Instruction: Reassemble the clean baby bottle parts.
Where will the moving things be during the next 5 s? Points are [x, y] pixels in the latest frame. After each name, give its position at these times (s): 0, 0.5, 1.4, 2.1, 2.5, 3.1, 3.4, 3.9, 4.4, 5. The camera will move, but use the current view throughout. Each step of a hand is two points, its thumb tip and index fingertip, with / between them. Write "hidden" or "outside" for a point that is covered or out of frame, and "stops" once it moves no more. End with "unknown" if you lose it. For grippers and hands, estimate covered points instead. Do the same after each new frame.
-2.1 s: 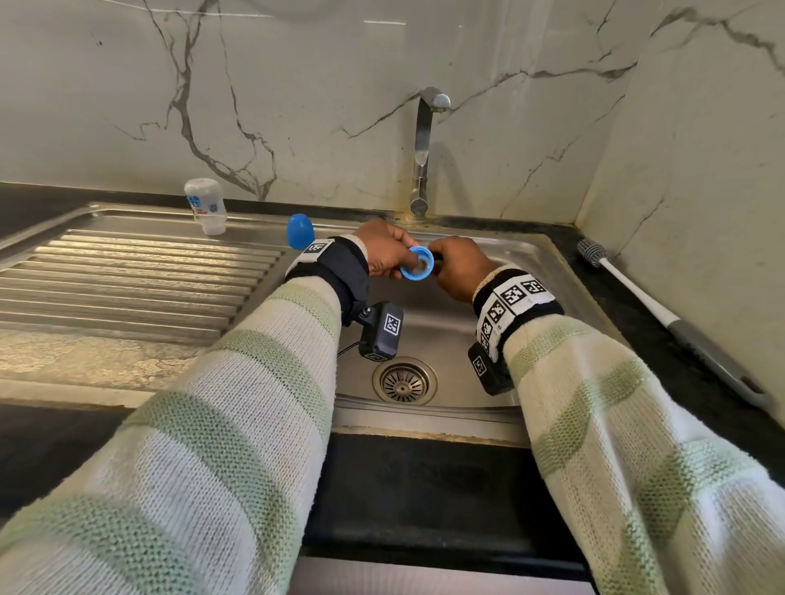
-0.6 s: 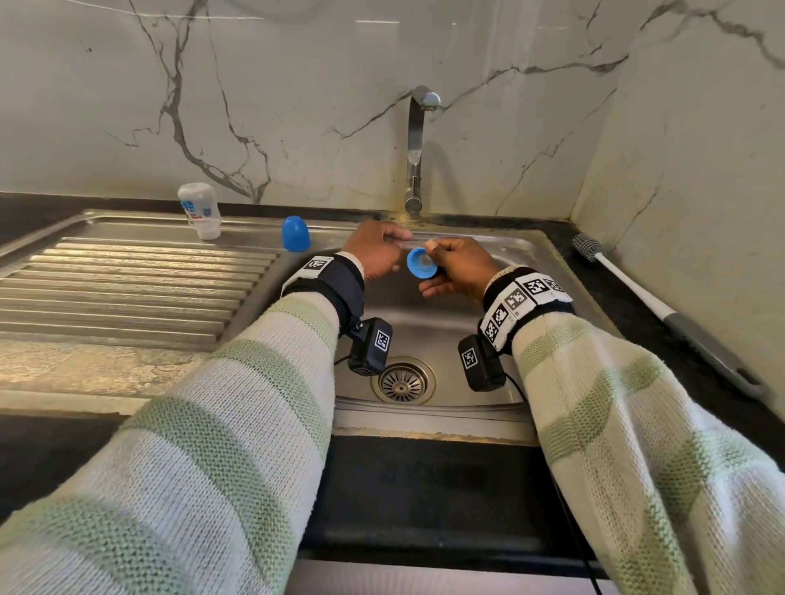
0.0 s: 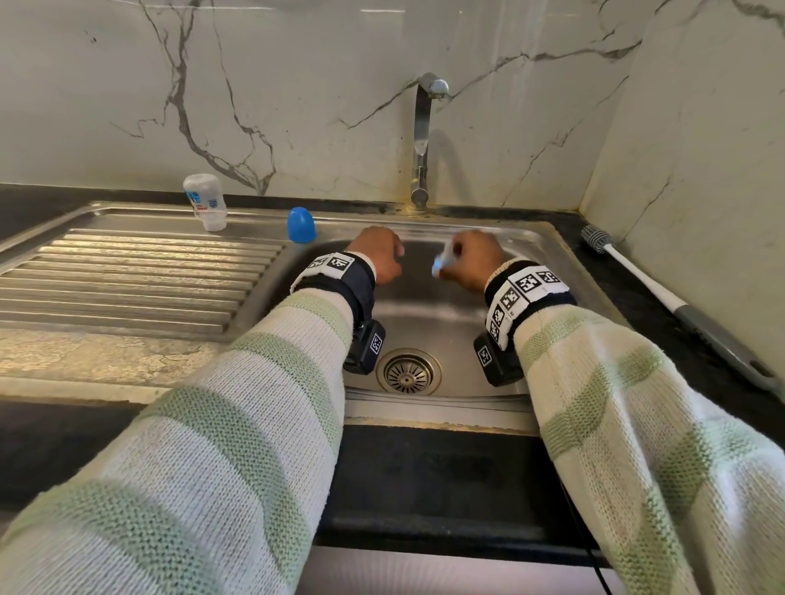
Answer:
clear baby bottle body: [206, 201] [206, 201] [206, 201] [210, 206] [259, 122] [397, 252] [391, 248] [393, 267] [390, 252] [402, 248]
blue collar ring with nipple: [440, 261] [433, 301] [381, 252] [339, 266] [359, 234] [449, 242] [440, 257] [442, 288] [439, 253] [435, 245]
left hand: [390, 260]/[400, 251] [402, 288]/[396, 284] [307, 183]/[305, 192] [212, 199]/[218, 171] [274, 116]/[263, 86] [387, 226]/[392, 219] [382, 235]/[377, 217] [394, 273]/[395, 244] [386, 279]/[383, 254] [391, 233]/[395, 235]
right hand: [437, 265]/[451, 254] [429, 304]/[441, 292] [371, 264]/[385, 253] [334, 275]/[348, 262] [352, 241]/[366, 235] [441, 251]/[449, 240] [434, 266]/[443, 251] [433, 294]/[449, 286] [431, 273]/[449, 266] [433, 260]/[432, 235]

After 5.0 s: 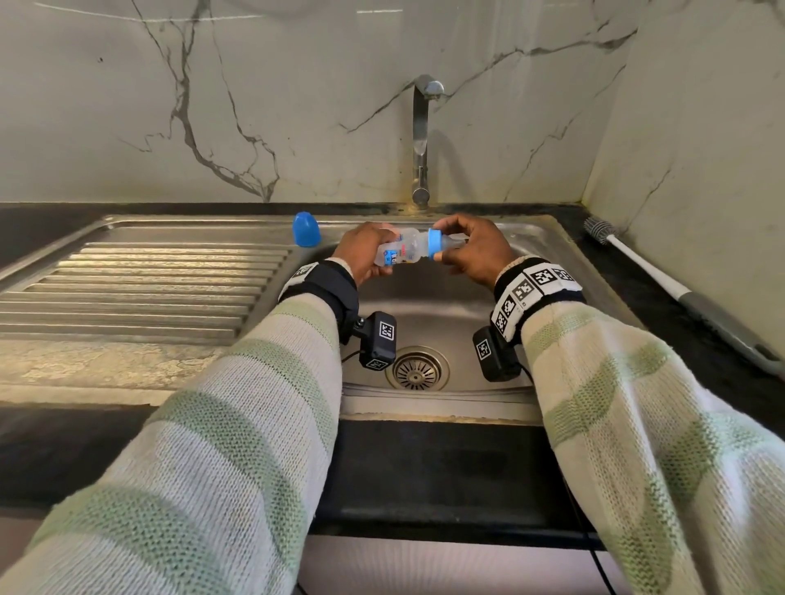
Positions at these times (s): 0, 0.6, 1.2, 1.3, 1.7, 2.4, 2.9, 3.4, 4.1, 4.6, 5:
left hand: [393, 233]/[397, 234] [392, 227]/[396, 243] [394, 234]/[397, 242] [397, 236]/[398, 239] [394, 214]/[396, 230] [398, 231]/[402, 217] [403, 235]/[401, 226] [398, 233]/[399, 231] [400, 228]/[399, 232] [399, 223]/[395, 233] [399, 217]/[402, 243]
right hand: [436, 257]/[434, 233] [432, 258]/[432, 236] [436, 245]/[438, 241] [437, 242]/[439, 243] [441, 235]/[438, 245] [448, 229]/[440, 253] [444, 231]/[439, 255] [444, 231]/[440, 254] [437, 224]/[439, 261] [435, 239]/[437, 245] [434, 232]/[439, 250]

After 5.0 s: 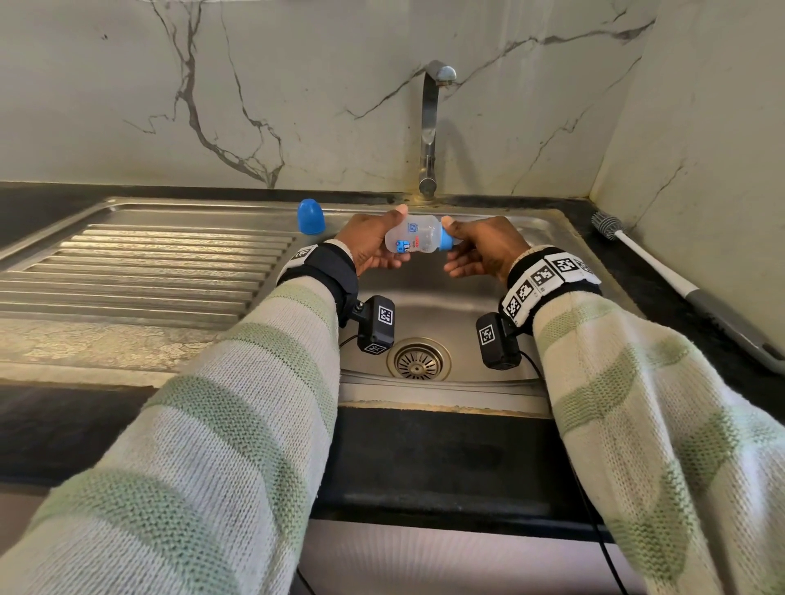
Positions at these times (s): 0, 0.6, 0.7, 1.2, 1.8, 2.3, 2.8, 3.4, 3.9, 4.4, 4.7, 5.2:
clear baby bottle body: [413, 234] [417, 233] [427, 241] [462, 261] [441, 261] [446, 261] [472, 265] [454, 260] [444, 255] [437, 251] [437, 249] [432, 246]
blue collar ring with nipple: [446, 234] [445, 212] [448, 212] [446, 239] [422, 242] [429, 240] [454, 244] [433, 243] [422, 241] [415, 241] [413, 242] [410, 235]
blue dome bottle cap: [312, 217] [312, 217] [312, 217] [312, 217] [312, 217] [340, 193] [402, 270] [379, 229] [386, 228] [400, 233] [398, 236] [395, 228]
left hand: [406, 206]/[408, 233] [409, 230]/[410, 238] [418, 243]/[420, 245] [403, 284]/[401, 279] [322, 195]/[316, 180] [338, 190]/[339, 179] [402, 261]/[398, 241] [378, 224]/[376, 219] [380, 222]/[381, 215] [404, 223]/[401, 223] [408, 228]/[401, 228] [407, 225]/[400, 218]
right hand: [442, 222]/[446, 241] [429, 233]/[436, 235] [431, 236]/[438, 232] [447, 246]/[460, 239] [425, 263]/[436, 245] [430, 258]/[445, 246] [451, 259]/[467, 255] [439, 257]/[447, 242] [430, 259]/[437, 234] [420, 255]/[424, 232] [420, 254]/[424, 234] [414, 250]/[416, 233]

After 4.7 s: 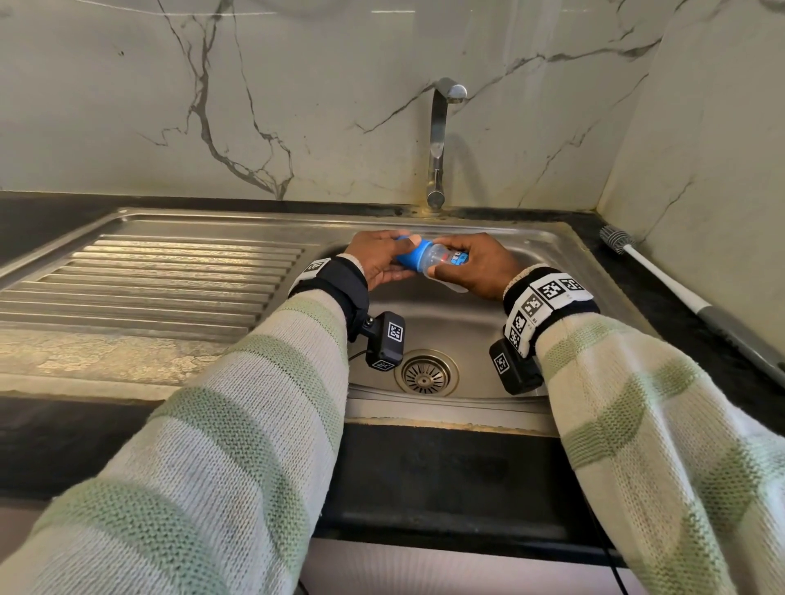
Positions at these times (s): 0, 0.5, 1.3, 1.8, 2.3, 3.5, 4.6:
clear baby bottle body: [446, 264] [441, 260] [456, 283] [447, 279] [442, 289] [247, 250] [1, 184]
blue collar ring with nipple: [422, 256] [419, 249] [447, 258] [439, 257] [439, 270] hidden hidden
blue dome bottle cap: [410, 252] [406, 244] [444, 240] [432, 238] [437, 234] [235, 178] outside
left hand: [417, 242]/[410, 242] [417, 239]/[409, 232] [416, 270]/[402, 271] [415, 280]/[410, 283] [400, 285]/[403, 291] [143, 258]/[161, 276] outside/[9, 248]
right hand: [429, 269]/[432, 248] [424, 264]/[426, 247] [438, 269]/[456, 256] [433, 273]/[445, 250] [432, 283]/[449, 261] [219, 237]/[253, 221] outside/[32, 167]

